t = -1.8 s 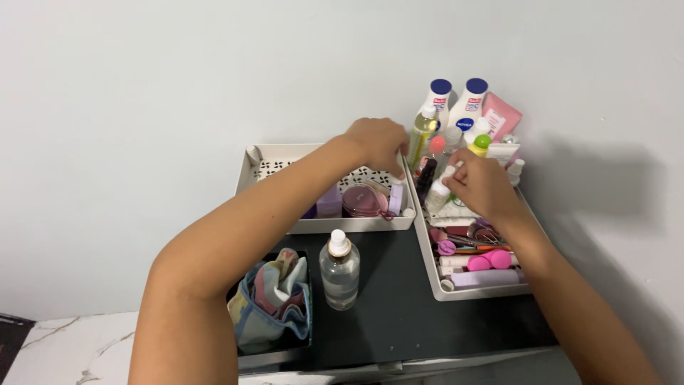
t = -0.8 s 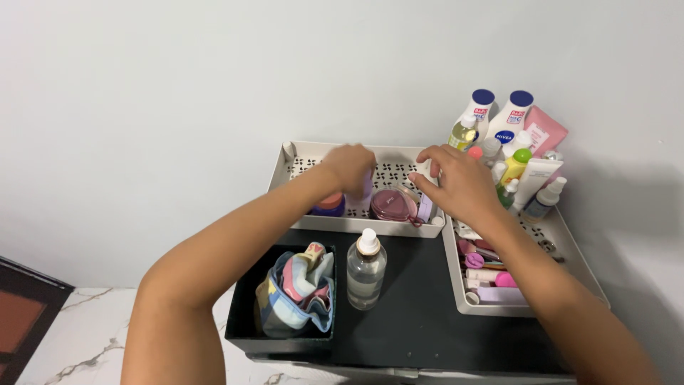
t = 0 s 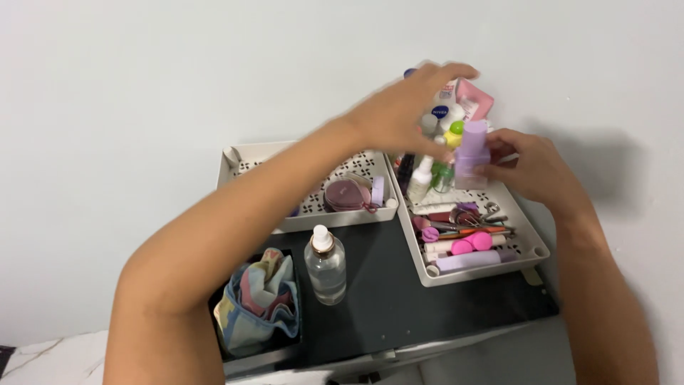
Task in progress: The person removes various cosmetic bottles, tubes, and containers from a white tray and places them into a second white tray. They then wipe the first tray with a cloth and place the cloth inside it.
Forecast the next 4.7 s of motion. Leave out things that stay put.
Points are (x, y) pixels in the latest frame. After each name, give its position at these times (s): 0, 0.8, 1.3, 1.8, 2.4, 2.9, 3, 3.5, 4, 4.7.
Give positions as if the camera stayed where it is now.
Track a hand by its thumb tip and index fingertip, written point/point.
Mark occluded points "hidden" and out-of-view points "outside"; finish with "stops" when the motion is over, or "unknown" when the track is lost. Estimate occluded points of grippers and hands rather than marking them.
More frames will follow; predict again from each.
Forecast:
lilac bottle: (471, 156) (468, 181) (462, 184) stops
clear spray bottle with gold collar: (326, 266) (326, 266) (326, 266) (292, 228) (251, 227) stops
dark red jar: hidden (245, 211) (245, 211) (245, 211) (242, 208) (222, 114) (280, 114) (491, 192) (486, 211) (488, 210)
left hand: (447, 161)/(470, 77) (344, 141)/(340, 121) (289, 160)/(288, 142) (227, 181)/(227, 174) (240, 225)/(249, 197) (232, 133)/(229, 105) (286, 130)/(279, 68) (447, 161)/(434, 105) (323, 119)/(312, 108) (253, 207)/(263, 192)
right hand: (476, 172)/(478, 152) (469, 195)/(478, 172) (339, 296)/(330, 219) (294, 253)/(295, 212) (309, 182)/(283, 157) (317, 144)/(314, 123) (334, 150)/(328, 84) (484, 211)/(491, 188) (482, 220)/(500, 201) (274, 216)/(271, 193)

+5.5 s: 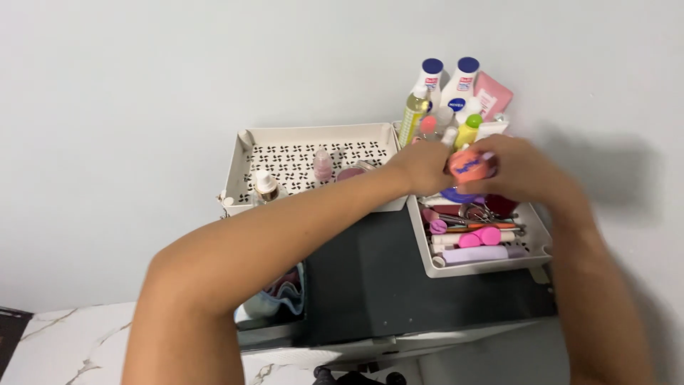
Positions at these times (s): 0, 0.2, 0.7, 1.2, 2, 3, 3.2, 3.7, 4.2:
blue jar with orange lid: (467, 173) (454, 184) (446, 190) (436, 197) stops
small pink bottle: (323, 165) (323, 165) (323, 165) (373, 170) (476, 181) hidden hidden (473, 195) (473, 195)
round maroon case with loop: (351, 173) (351, 173) (351, 173) (351, 173) (351, 173) (355, 190) (356, 184) (514, 185) (502, 215)
left hand: (454, 177)/(440, 177) (442, 185)/(433, 186) (419, 182)/(416, 178) (320, 130)/(317, 129) (468, 189)/(456, 160) (353, 189)/(352, 165) (357, 183)/(355, 156) (458, 178)/(458, 149) (460, 179)/(467, 159)
right hand: (459, 189)/(461, 162) (447, 202)/(451, 165) (441, 203)/(457, 174) (308, 141)/(310, 135) (489, 158)/(481, 165) (369, 166)/(371, 155) (367, 171)/(365, 157) (518, 184)/(529, 172) (498, 226)/(509, 208)

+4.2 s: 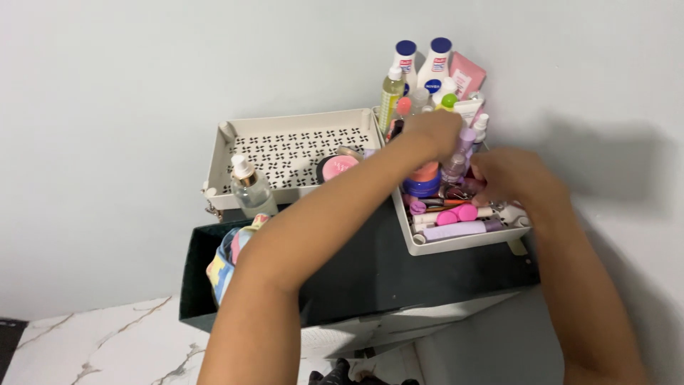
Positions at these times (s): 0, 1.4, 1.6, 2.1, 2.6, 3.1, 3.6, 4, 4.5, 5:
round maroon case with loop: (481, 190) (494, 225) stops
small lilac case: hidden (442, 194) (438, 198) (436, 210) stops
round pink compact: (340, 168) hidden hidden hidden (338, 180) (470, 104) (464, 178) (462, 180) (448, 183) (448, 183)
clear compact with beige powder: (351, 153) (351, 153) (351, 153) (351, 153) (351, 153) (351, 153) (354, 144) (356, 139) (358, 134) (361, 108)
left hand: (441, 159)/(447, 139) (362, 174)/(359, 145) (347, 185)/(345, 161) (348, 194)/(350, 163) (346, 184)/(336, 159) (473, 83)/(451, 107) (394, 101)/(384, 102) (343, 124)/(345, 120) (348, 141)/(342, 137) (354, 105)/(351, 103)
right hand: (479, 204)/(489, 185) (453, 203)/(442, 184) (454, 209)/(448, 195) (434, 207)/(436, 193) (385, 187)/(384, 167) (442, 115)/(446, 79) (461, 172)/(464, 158) (452, 161)/(462, 153) (368, 138)/(375, 132) (360, 122)/(354, 97)

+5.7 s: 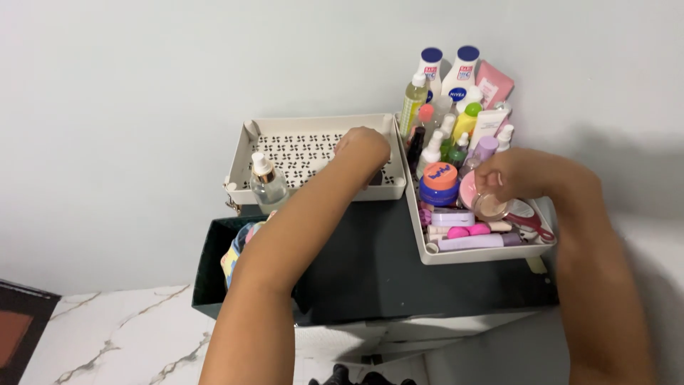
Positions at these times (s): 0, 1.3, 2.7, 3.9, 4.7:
clear spray bottle with gold collar: (268, 184) (268, 184) (268, 184) (284, 171) (386, 113)
clear compact with beige powder: (491, 205) hidden (506, 215) stops
round pink jar with black lid: (375, 175) (367, 163) (484, 182) (429, 180) (429, 180)
dark green box: (222, 266) (222, 266) (222, 266) (273, 265) (383, 238)
left hand: (360, 191)/(370, 157) (371, 171)/(369, 145) (479, 170)/(462, 162) (193, 319)/(185, 231) (234, 192)/(239, 184)
right hand: (504, 195)/(494, 195) (383, 149)/(380, 133) (493, 175)/(488, 158) (254, 184)/(245, 149) (324, 104)/(317, 49)

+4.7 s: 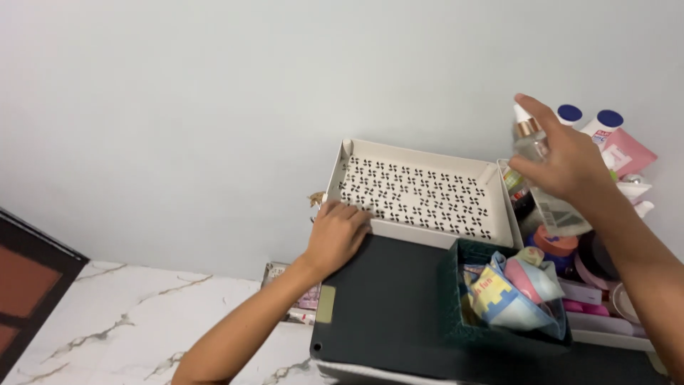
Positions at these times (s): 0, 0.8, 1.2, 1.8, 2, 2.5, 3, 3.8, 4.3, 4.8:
clear spray bottle with gold collar: (547, 173) (534, 152) (539, 167) (433, 167) (433, 217) (539, 161) (613, 245) outside outside outside
pastel patterned cloth: (515, 291) (515, 291) (515, 291) (515, 291) (515, 291) (515, 291) (515, 291) (518, 298) (533, 279) (496, 147)
left hand: (366, 224)/(371, 217) (409, 191)/(407, 186) (371, 151)/(380, 152) (323, 171)/(329, 168) (322, 181)/(325, 176) (386, 182)/(387, 178) (513, 283)/(518, 259) (531, 318)/(542, 266) (578, 274)/(568, 249) (454, 176)/(427, 110)
right hand: (517, 161)/(517, 100) (525, 161)/(520, 118) (526, 170)/(520, 127) (392, 168)/(379, 112) (404, 225)/(372, 189) (513, 183)/(492, 130) unknown

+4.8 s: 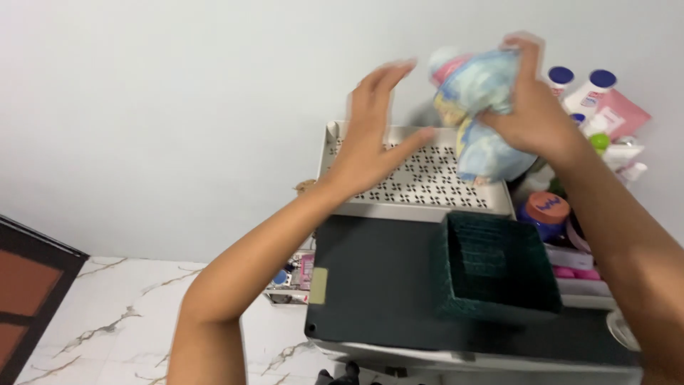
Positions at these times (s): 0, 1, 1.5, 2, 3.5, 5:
pastel patterned cloth: (483, 112) (359, 170) (403, 162) (361, 174) (355, 173) (390, 156)
left hand: (433, 138)/(404, 71) (320, 136)/(314, 126) (316, 138)/(313, 128) (314, 138)/(316, 129) (311, 131)/(316, 133) (318, 156)/(316, 131)
right hand: (477, 121)/(504, 54) (339, 155)/(348, 138) (406, 159)/(393, 141) (343, 165)/(329, 151) (326, 160)/(327, 152) (384, 144)/(374, 128)

